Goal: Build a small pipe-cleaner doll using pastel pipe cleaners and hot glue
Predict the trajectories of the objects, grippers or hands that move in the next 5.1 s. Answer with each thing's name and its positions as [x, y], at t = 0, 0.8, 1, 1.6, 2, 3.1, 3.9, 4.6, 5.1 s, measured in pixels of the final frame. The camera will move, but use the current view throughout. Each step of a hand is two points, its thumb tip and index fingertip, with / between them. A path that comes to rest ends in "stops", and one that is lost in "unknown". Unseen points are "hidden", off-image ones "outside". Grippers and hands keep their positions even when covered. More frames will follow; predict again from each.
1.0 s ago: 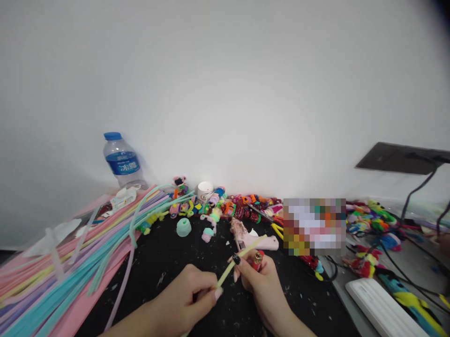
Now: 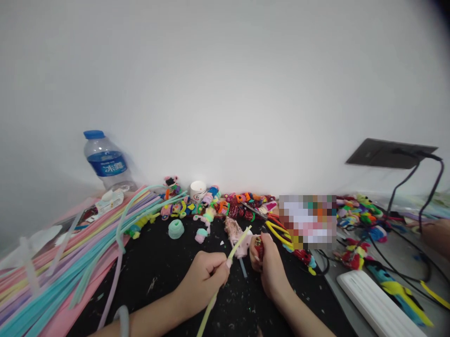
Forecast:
left hand: [227, 261]/[217, 284] [231, 269]/[216, 291] stops
right hand: [259, 230]/[258, 257] [253, 234]/[256, 257] [254, 236]/[255, 257] [253, 237]/[255, 257] [255, 234]/[255, 257] [253, 236]/[255, 257] [253, 238]/[253, 259] [251, 240]/[253, 259] [254, 234]/[254, 260]

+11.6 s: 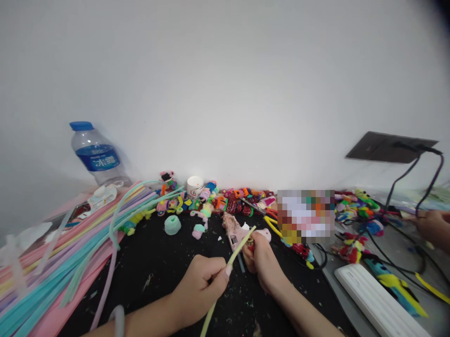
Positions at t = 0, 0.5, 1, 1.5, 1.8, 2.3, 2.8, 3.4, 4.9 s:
pale yellow pipe cleaner: [221, 285] [221, 284] [221, 285] [221, 284] [221, 284] [221, 284] [221, 285] [217, 280] [192, 270]
red lighter: [251, 246] [251, 246] [252, 244] [251, 246] [251, 245] [252, 244] [253, 244] [258, 244] [260, 242]
left hand: [228, 266]/[213, 289] [228, 265]/[213, 287] [228, 267]/[213, 289] [228, 267]/[213, 289] [228, 266]/[213, 289] [228, 267]/[213, 289] [228, 268]/[212, 289] [228, 253]/[227, 276] [212, 235]/[203, 254]
right hand: [249, 233]/[251, 253] [250, 232]/[251, 253] [251, 231]/[252, 255] [248, 232]/[250, 253] [248, 232]/[250, 253] [251, 230]/[253, 255] [252, 231]/[253, 253] [260, 225]/[256, 252] [255, 227]/[260, 253]

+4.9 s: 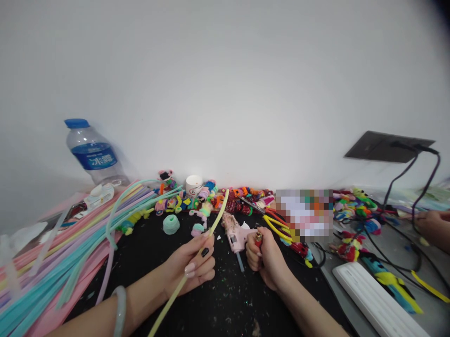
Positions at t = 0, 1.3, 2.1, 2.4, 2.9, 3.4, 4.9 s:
left hand: [211, 234]/[202, 254] [218, 242]/[212, 260] [216, 244]/[213, 259] [216, 244]/[213, 259] [217, 246]/[213, 261] stops
right hand: [254, 226]/[259, 252] [251, 229]/[257, 254] [249, 235]/[253, 259] [249, 234]/[253, 259] [248, 234]/[253, 258] [251, 227]/[255, 256] [248, 234]/[254, 257]

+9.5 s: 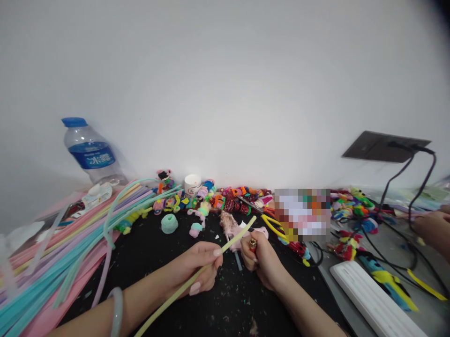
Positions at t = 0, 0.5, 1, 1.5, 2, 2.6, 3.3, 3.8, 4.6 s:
pale yellow pipe cleaner: [196, 275] [196, 276] [195, 277] [196, 276] [197, 276] [198, 278] [199, 285] [198, 284] [204, 290]
red lighter: [253, 246] [251, 246] [251, 247] [249, 247] [253, 242] [253, 246] [250, 240] stops
left hand: [222, 249]/[216, 269] [222, 249]/[216, 269] [222, 249]/[216, 268] [222, 249]/[216, 268] [223, 249]/[217, 268] [221, 237]/[221, 250] [222, 241]/[223, 257] [218, 253]/[218, 266] [221, 259]/[223, 271]
right hand: [247, 231]/[254, 258] [244, 239]/[252, 257] [245, 231]/[254, 257] [243, 238]/[251, 256] [250, 225]/[253, 255] [254, 234]/[253, 258] [251, 225]/[253, 247] unknown

